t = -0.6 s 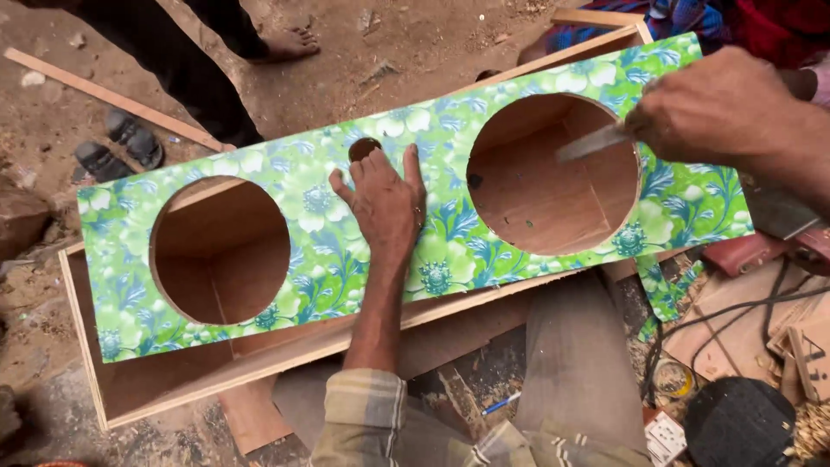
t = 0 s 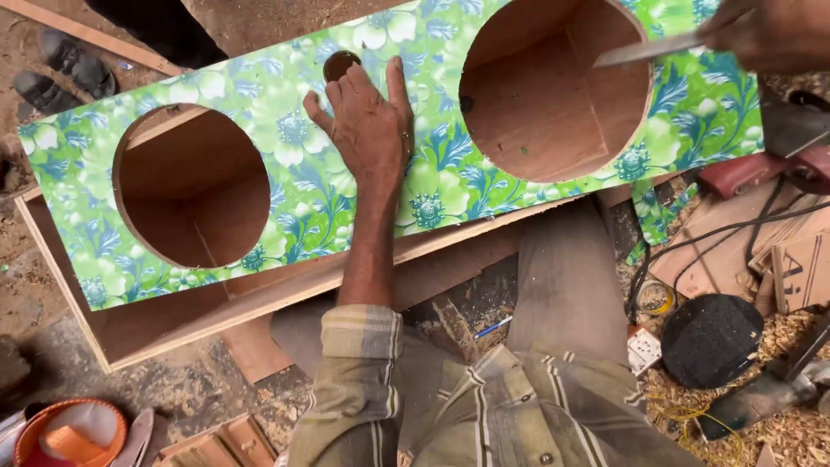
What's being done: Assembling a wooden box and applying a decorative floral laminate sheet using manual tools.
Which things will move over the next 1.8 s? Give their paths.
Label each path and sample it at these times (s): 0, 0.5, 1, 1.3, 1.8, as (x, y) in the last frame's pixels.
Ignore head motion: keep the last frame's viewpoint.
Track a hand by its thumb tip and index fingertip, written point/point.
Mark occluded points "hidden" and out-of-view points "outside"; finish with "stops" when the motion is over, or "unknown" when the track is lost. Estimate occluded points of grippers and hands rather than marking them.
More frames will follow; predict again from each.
flat metal hand file: (655, 49) (583, 187) (484, 86) (510, 60) (578, 12)
right hand: (653, 119)/(652, 106) (617, 185)/(627, 179) (505, 37)/(518, 26) (554, 70)/(561, 62) outside

